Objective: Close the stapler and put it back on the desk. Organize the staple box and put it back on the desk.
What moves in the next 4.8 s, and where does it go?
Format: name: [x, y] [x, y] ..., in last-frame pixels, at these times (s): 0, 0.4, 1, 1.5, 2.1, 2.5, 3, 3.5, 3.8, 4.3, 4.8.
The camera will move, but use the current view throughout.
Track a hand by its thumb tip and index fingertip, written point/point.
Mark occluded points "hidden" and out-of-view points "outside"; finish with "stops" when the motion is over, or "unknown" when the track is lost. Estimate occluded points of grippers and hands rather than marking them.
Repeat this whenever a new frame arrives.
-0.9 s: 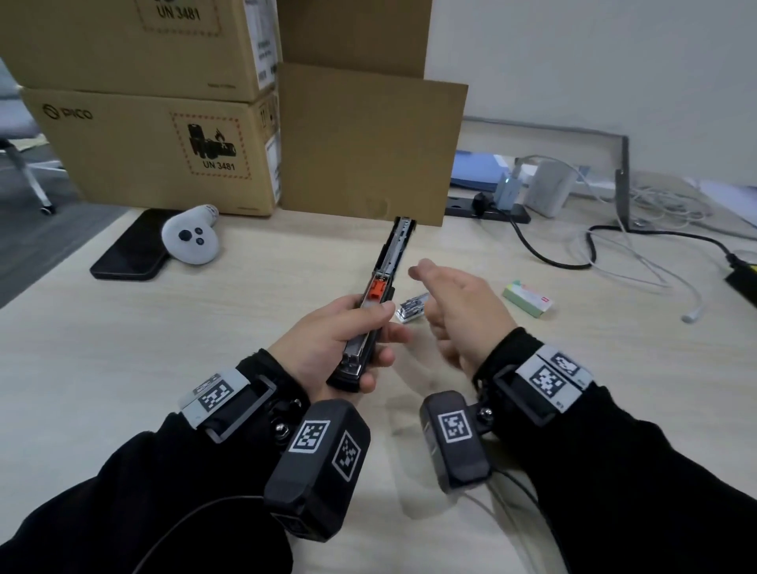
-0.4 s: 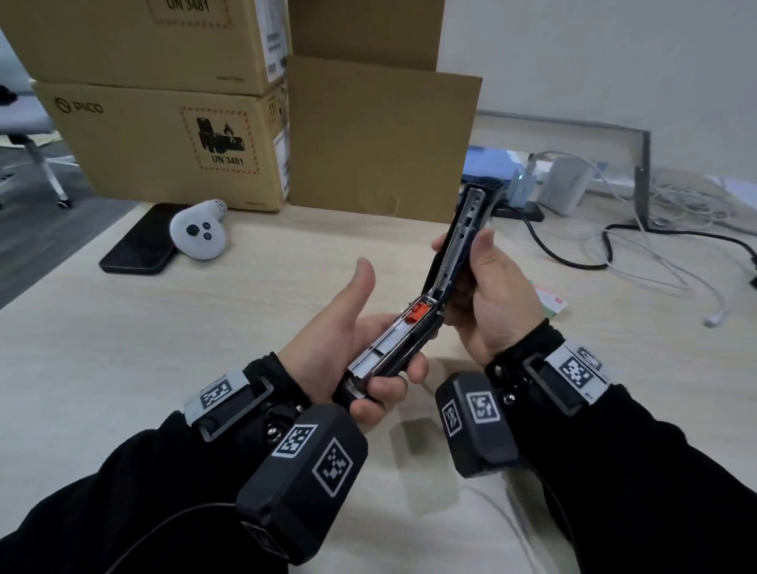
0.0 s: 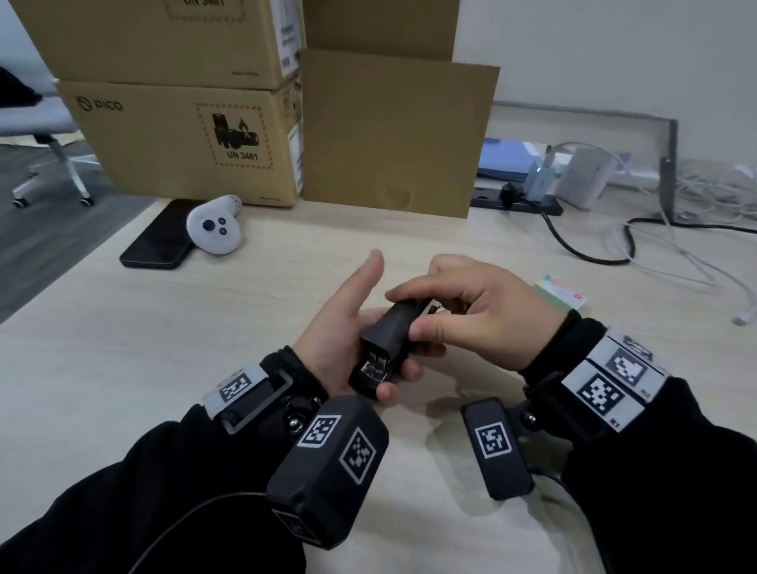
black stapler: [390, 342] [366, 311] [381, 305] [373, 309] [379, 262] stops
small white and blue stapler: [451, 296] [451, 296] [451, 296] [452, 300] [455, 283] [412, 271] [384, 254] [399, 246] [393, 246] [396, 247] [413, 257]
short strip of staples: hidden hidden hidden hidden hidden hidden [418, 267] [408, 259] [397, 273] [406, 279] [409, 270]
left hand: [383, 251]/[447, 316] [389, 287]/[397, 295] [400, 291]/[377, 266] [377, 279]/[372, 272] [393, 265]/[422, 276] [397, 271]/[416, 276] [383, 261]/[386, 256] [399, 275]/[410, 258] [397, 270]/[403, 256] [390, 268]/[402, 257] [399, 274]/[416, 264]
right hand: [410, 323]/[390, 294] [498, 248]/[482, 248] [482, 268]/[485, 254] [475, 270]/[481, 294] [466, 227]/[464, 252] [450, 273]/[422, 264] [422, 269]/[429, 255] [417, 272]/[423, 268] [405, 284]/[396, 274] [417, 276]/[406, 269] [418, 267]/[412, 258]

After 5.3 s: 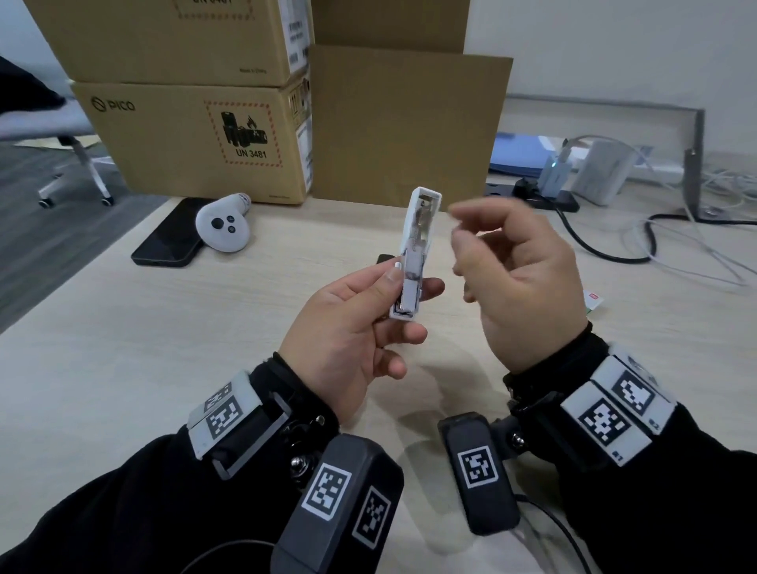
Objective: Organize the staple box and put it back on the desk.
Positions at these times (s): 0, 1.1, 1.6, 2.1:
black stapler: [384, 259] hidden [371, 298] [381, 300]
small white and blue stapler: [414, 253] [407, 283] [442, 304] [433, 311]
left hand: [400, 269]/[425, 265] [416, 286]/[426, 255] [361, 269]/[370, 280] [391, 290]/[382, 276]
right hand: [459, 234]/[449, 217] [401, 321]/[411, 285] [432, 313]/[444, 292] [428, 316]/[431, 299]

